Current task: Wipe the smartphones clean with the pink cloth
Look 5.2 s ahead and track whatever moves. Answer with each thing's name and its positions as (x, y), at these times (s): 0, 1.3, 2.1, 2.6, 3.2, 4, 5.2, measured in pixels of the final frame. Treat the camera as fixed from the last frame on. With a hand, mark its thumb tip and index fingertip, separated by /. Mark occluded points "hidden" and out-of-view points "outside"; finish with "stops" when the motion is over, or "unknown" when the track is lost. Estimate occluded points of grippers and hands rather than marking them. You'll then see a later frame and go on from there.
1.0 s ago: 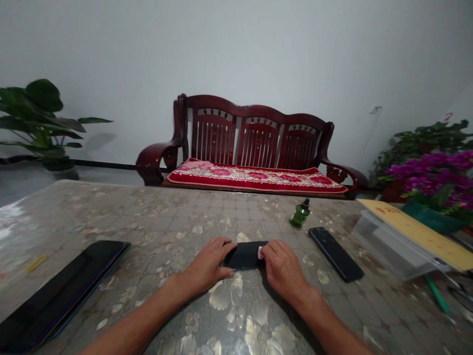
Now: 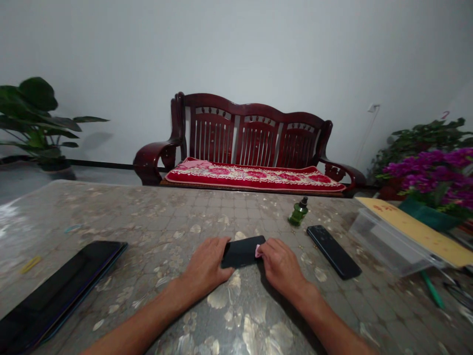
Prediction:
blue-backed smartphone: (243, 252) (248, 252) (247, 250) (247, 251) (247, 251) (254, 253) (258, 251)
small pink cloth: (258, 250) (256, 237) (243, 262) (240, 268) (238, 268) (255, 272) (268, 243)
left hand: (227, 268)/(231, 244) (236, 278)/(241, 260) (233, 273)/(240, 261) stops
right hand: (266, 253)/(258, 258) (262, 239)/(257, 243) (253, 266)/(244, 270) (252, 271)/(243, 276) (247, 270)/(239, 277) (263, 270)/(255, 281) (263, 241)/(267, 244)

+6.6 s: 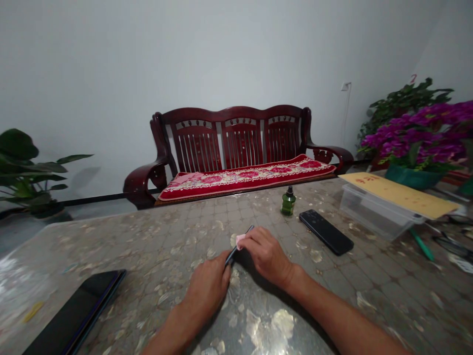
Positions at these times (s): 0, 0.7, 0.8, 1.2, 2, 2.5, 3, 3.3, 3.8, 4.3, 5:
blue-backed smartphone: (239, 246) (241, 244) (242, 243) (240, 238) (231, 246) (230, 256) (228, 254) (227, 255) (224, 254) (220, 264) (224, 259)
small pink cloth: (241, 241) (256, 226) (257, 225) (259, 213) (246, 226) (239, 241) (235, 247) (238, 240) (239, 239) (227, 258) (224, 270)
left hand: (228, 266)/(234, 258) (235, 253)/(232, 253) (236, 250)/(234, 251) (237, 244)/(239, 245) (233, 250)/(236, 244) (238, 259)/(241, 240) (236, 256)/(238, 237) (235, 257)/(237, 238) (233, 254)/(232, 234) (233, 266)/(227, 239) (234, 261)/(233, 239)
right hand: (248, 243)/(241, 246) (254, 225)/(253, 226) (255, 223)/(255, 225) (261, 215)/(259, 215) (256, 233)/(242, 233) (251, 248)/(235, 247) (247, 254)/(232, 254) (248, 251)/(233, 248) (253, 243)/(239, 244) (235, 276)/(222, 272) (231, 284)/(218, 278)

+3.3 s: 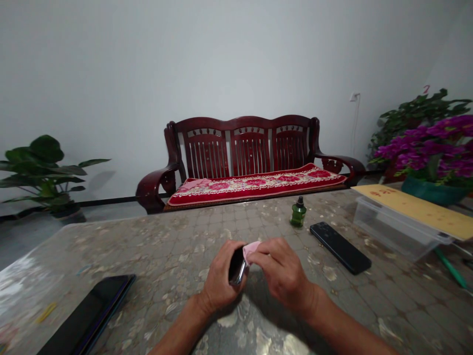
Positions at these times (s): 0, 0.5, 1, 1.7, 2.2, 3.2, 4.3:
blue-backed smartphone: (237, 266) (235, 265) (231, 276) (234, 271) (229, 262) (234, 263) (240, 271)
small pink cloth: (251, 251) (252, 250) (241, 270) (238, 283) (253, 246) (248, 252) (247, 250)
left hand: (245, 269)/(248, 249) (244, 265)/(243, 245) (244, 279)/(238, 249) (245, 274)/(244, 250) (229, 247)/(234, 238) (209, 235)/(214, 228) (236, 275)/(230, 254)
right hand: (261, 263)/(245, 259) (265, 255)/(252, 256) (249, 290)/(236, 285) (245, 298)/(232, 291) (267, 255)/(251, 255) (249, 250)/(249, 247) (248, 250)/(248, 252)

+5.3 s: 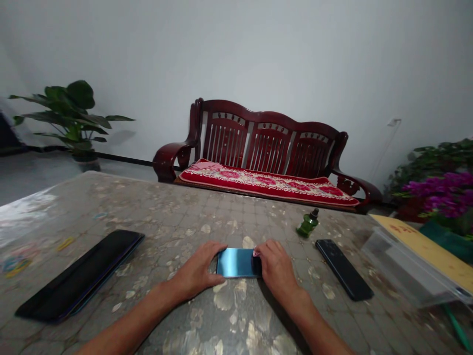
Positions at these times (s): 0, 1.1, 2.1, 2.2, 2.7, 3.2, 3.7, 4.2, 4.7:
right hand: (262, 253)/(255, 257) (266, 250)/(261, 255) (267, 256)/(261, 261) (267, 256)/(261, 261) (266, 258)/(261, 265) (259, 263)/(254, 268) (254, 255)/(250, 258) stops

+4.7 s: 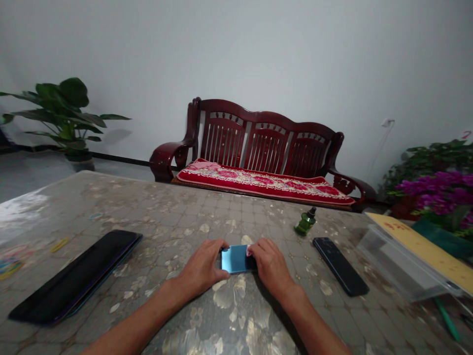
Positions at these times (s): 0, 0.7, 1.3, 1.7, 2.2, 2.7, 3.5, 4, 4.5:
small pink cloth: (250, 249) (254, 246) (247, 251) (256, 250) (251, 256) (260, 259) (260, 257) (247, 251) (246, 247)
right hand: (255, 251)/(249, 256) (258, 247)/(253, 252) (253, 251)/(248, 255) (260, 251)/(255, 256) (257, 257)/(251, 262) (267, 260)/(259, 264) (265, 258)/(258, 263) (251, 254)/(246, 258) (248, 251)/(244, 254)

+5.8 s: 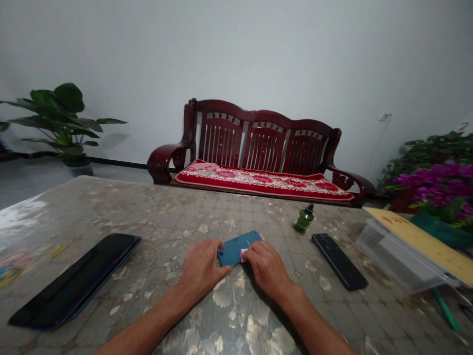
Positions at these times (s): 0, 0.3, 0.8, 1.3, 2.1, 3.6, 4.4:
blue-backed smartphone: (239, 248) (237, 244) (252, 251) (254, 252) (247, 259) (244, 256) (244, 256)
small pink cloth: (244, 254) (249, 247) (256, 247) (256, 250) (262, 251) (262, 263) (247, 256)
left hand: (225, 265)/(222, 250) (226, 263)/(220, 252) (244, 293)/(250, 281) (235, 273)/(258, 240) (236, 270)/(237, 248) stops
right hand: (247, 256)/(243, 263) (254, 248)/(248, 253) (259, 247)/(254, 253) (259, 250)/(255, 257) (267, 249)/(261, 254) (269, 262)/(260, 269) (253, 255)/(248, 260)

